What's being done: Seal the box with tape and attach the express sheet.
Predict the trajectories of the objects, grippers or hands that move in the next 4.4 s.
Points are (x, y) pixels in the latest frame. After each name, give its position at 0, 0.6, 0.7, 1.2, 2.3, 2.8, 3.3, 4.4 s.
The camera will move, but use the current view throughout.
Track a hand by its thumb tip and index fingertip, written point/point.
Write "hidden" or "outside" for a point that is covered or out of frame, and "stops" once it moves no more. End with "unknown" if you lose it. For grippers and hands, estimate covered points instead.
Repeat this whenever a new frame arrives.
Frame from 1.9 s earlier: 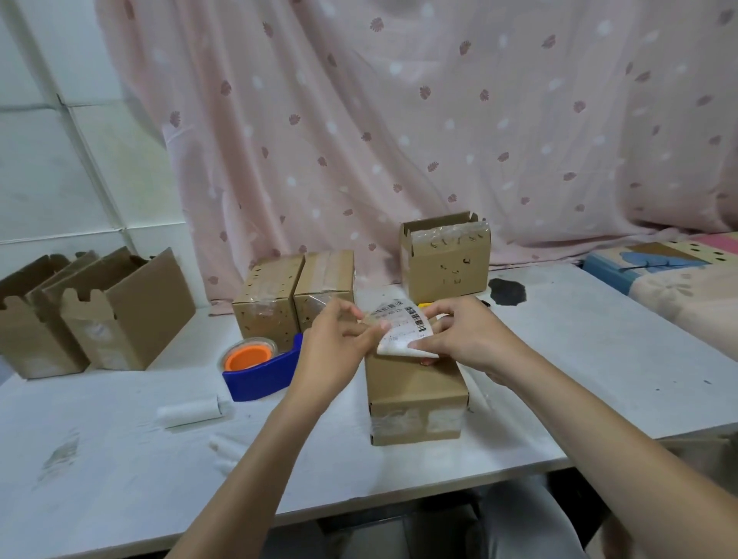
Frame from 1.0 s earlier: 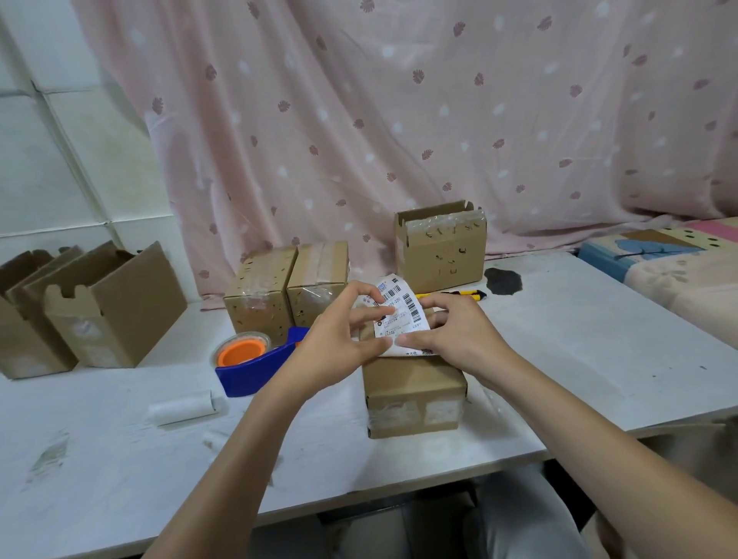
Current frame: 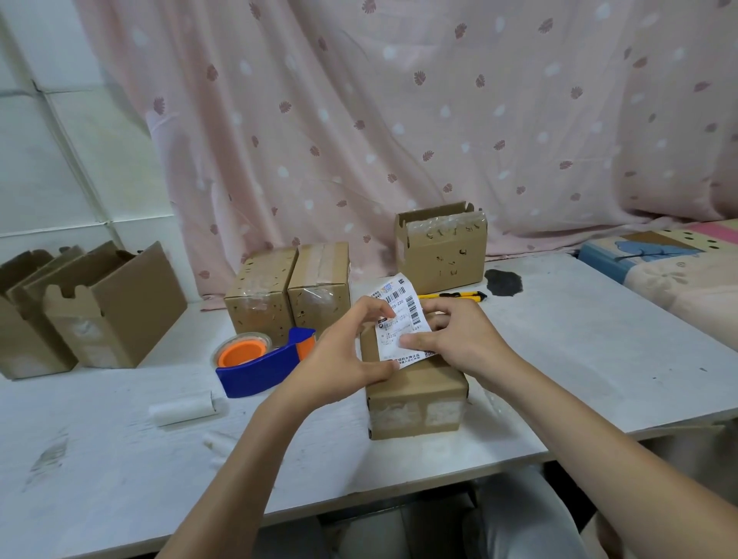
white shipping label: (401, 322) (404, 329) (404, 331) (404, 334) (410, 339) stops
left hand: (400, 361)/(393, 315) (399, 362)/(403, 321) (399, 361)/(402, 324) (395, 334)/(400, 329) (405, 361)/(374, 311) (412, 364)/(358, 312) (414, 298)/(354, 312) (380, 307)/(361, 307)
right hand: (401, 346)/(404, 317) (399, 347)/(415, 307) (400, 347)/(437, 298) (415, 360)/(406, 332) (410, 311)/(415, 324) (408, 309)/(412, 324) (406, 309)/(409, 324) (394, 308)/(419, 311)

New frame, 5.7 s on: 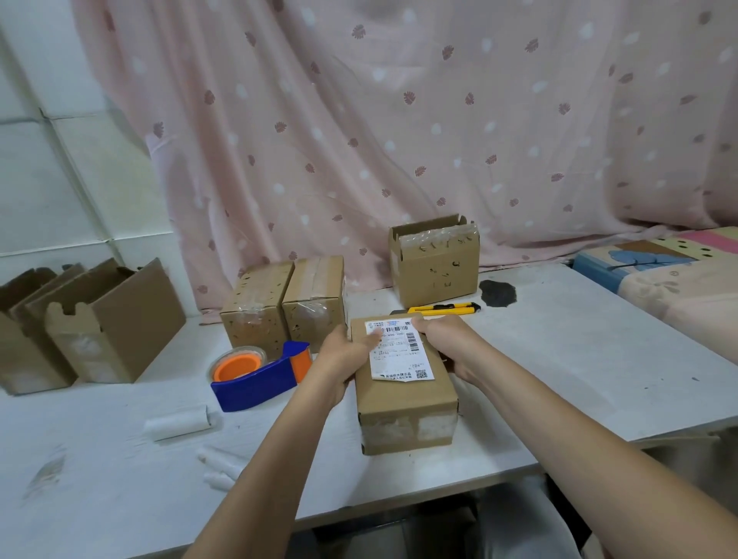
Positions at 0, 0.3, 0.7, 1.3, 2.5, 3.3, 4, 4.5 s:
plain sealed cardboard box: (405, 390) (407, 390) (407, 389) (407, 389) (404, 390) (397, 390) (394, 390) (383, 392)
left hand: (382, 332)/(370, 331) (399, 388)/(380, 343) (401, 391)/(384, 351) (401, 388)/(381, 352) (391, 333)/(378, 354) (374, 319)/(359, 341) (372, 323)/(355, 335) (364, 373)/(349, 372)
right hand: (411, 314)/(409, 336) (415, 314)/(409, 340) (394, 340)/(417, 358) (404, 333)/(419, 350) (392, 318)/(413, 333) (397, 317)/(402, 337) (386, 305)/(403, 338) (395, 333)/(413, 331)

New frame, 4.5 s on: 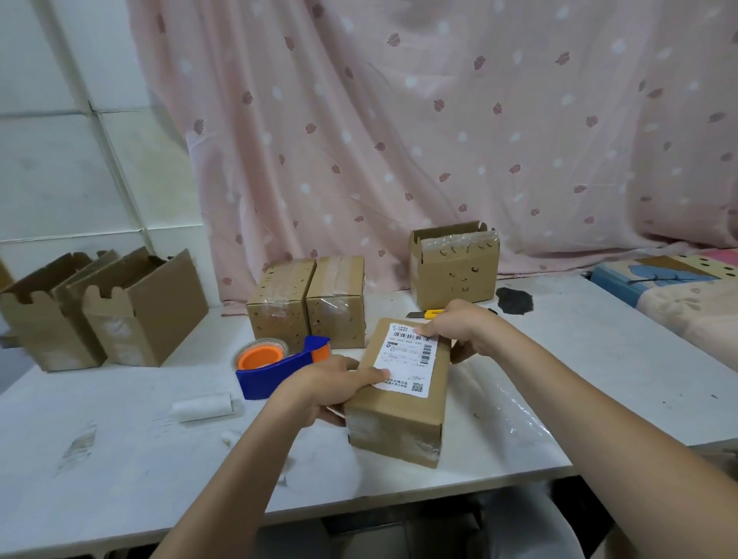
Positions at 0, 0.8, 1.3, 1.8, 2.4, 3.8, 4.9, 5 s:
white shipping label: (407, 358) (405, 375) (400, 393) (410, 375) (438, 361) (410, 387) (615, 252) (613, 254)
plain sealed cardboard box: (401, 390) (393, 374) (393, 368) (400, 354) (434, 345) (402, 361) (605, 233) (604, 239)
left hand: (385, 370)/(368, 369) (377, 367)/(386, 322) (376, 384)/(392, 338) (381, 366)/(381, 318) (425, 373)/(395, 297) (379, 377)/(369, 338) (586, 261)/(566, 234) (581, 264)/(566, 247)
right hand: (415, 333)/(432, 332) (435, 340)/(437, 323) (435, 373)/(424, 331) (442, 344)/(430, 305) (431, 320)/(398, 298) (445, 363)/(445, 324) (638, 214)/(611, 187) (631, 221)/(604, 195)

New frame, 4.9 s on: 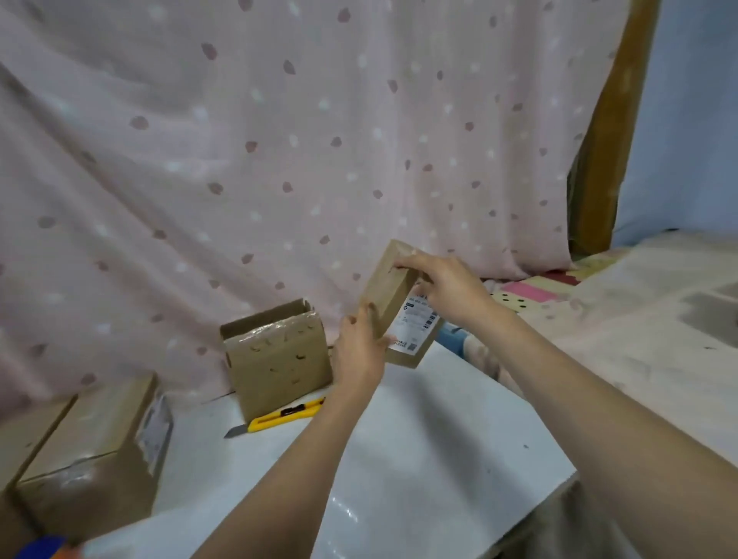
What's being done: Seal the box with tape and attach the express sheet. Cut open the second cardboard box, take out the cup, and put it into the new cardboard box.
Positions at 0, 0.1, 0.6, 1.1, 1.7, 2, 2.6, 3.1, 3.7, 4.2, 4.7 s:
taped cardboard box with pen marks: (98, 459) (98, 459) (98, 459) (98, 459) (98, 459) (98, 459) (98, 459) (98, 459) (132, 440) (155, 451) (184, 466)
left hand: (393, 335)/(372, 309) (396, 334)/(381, 317) (386, 349)/(379, 337) (394, 353)/(382, 340) (405, 344)/(388, 335) (405, 344)/(388, 334) (381, 356)/(379, 353) (220, 399)/(217, 396) (5, 475)/(11, 451) (13, 480)/(13, 451) (55, 469)/(71, 433)
right hand: (422, 284)/(395, 261) (424, 287)/(397, 265) (399, 306)/(391, 283) (417, 319)/(421, 310) (425, 331)/(424, 314) (425, 331)/(423, 315) (429, 334)/(434, 336) (289, 382)/(304, 387) (41, 501)/(54, 422) (47, 489)/(100, 444) (104, 502)/(138, 441)

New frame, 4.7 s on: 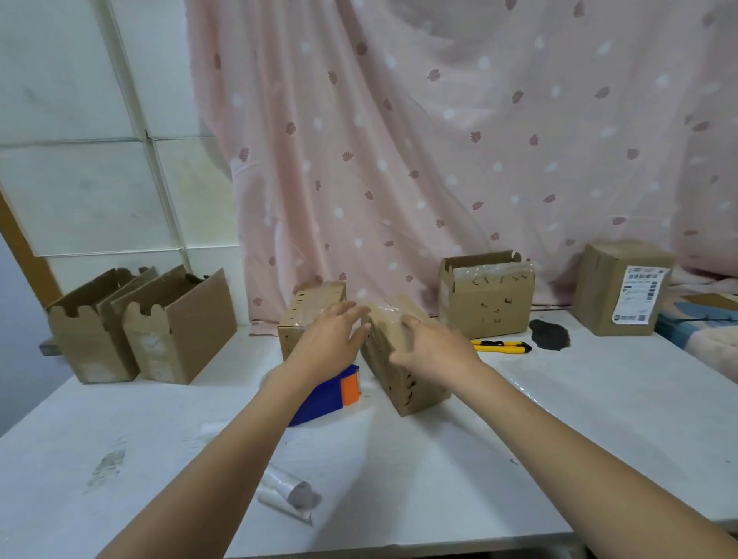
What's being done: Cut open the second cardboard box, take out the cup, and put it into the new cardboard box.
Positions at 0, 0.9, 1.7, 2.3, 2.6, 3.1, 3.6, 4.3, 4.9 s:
taped cardboard box with pen marks: (406, 356) (417, 378) (414, 378) (422, 393) (430, 398) (437, 402) (439, 402) (439, 401) (434, 392)
yellow utility knife: (497, 346) (497, 346) (478, 344) (459, 310) (455, 325) (447, 338) (437, 342) (434, 339) (446, 341)
left hand: (365, 321)/(366, 304) (425, 338)/(424, 319) (403, 324)/(379, 310) (407, 337)/(383, 322) (392, 334)/(376, 324) (389, 336)/(380, 325) stops
right hand: (393, 351)/(403, 322) (492, 335)/(481, 336) (487, 345)/(485, 346) (450, 310)/(455, 295) (434, 315)/(425, 307) (441, 327)/(423, 326) (419, 318)/(426, 321) (422, 325)/(427, 330) (431, 333)/(430, 337)

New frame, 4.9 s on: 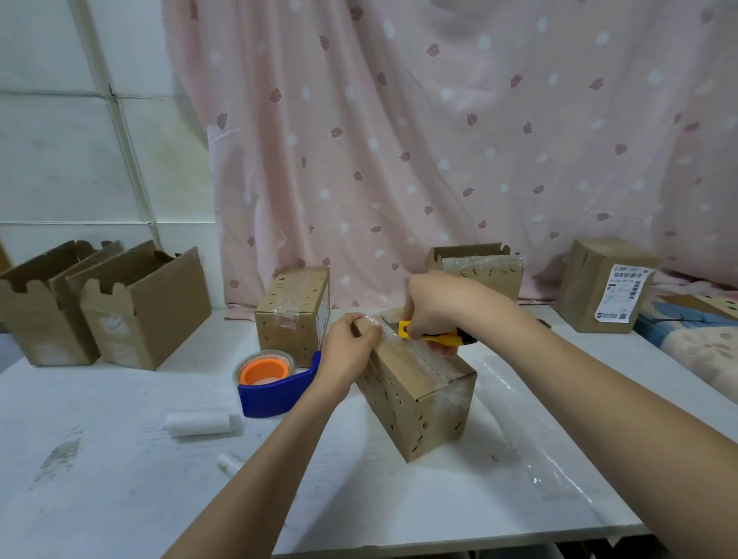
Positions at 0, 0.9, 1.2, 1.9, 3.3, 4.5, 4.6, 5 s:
taped cardboard box with pen marks: (415, 383) (415, 380) (414, 380) (413, 376) (414, 367) (413, 368) (412, 369) (406, 371)
yellow utility knife: (434, 334) (445, 334) (449, 337) (459, 344) (478, 364) (483, 388) (485, 382) (504, 340)
left hand: (376, 322)/(367, 311) (386, 314)/(368, 306) (388, 313)/(368, 305) (392, 312)/(371, 304) (404, 326)/(373, 300) (407, 329)/(373, 300) (406, 329)/(373, 302) (396, 329)/(371, 303)
right hand: (419, 325)/(417, 329) (434, 327)/(430, 336) (438, 330)/(440, 339) (446, 335)/(452, 348) (457, 357)/(470, 369) (468, 374)/(470, 385) (468, 371)/(470, 383) (487, 325)/(499, 348)

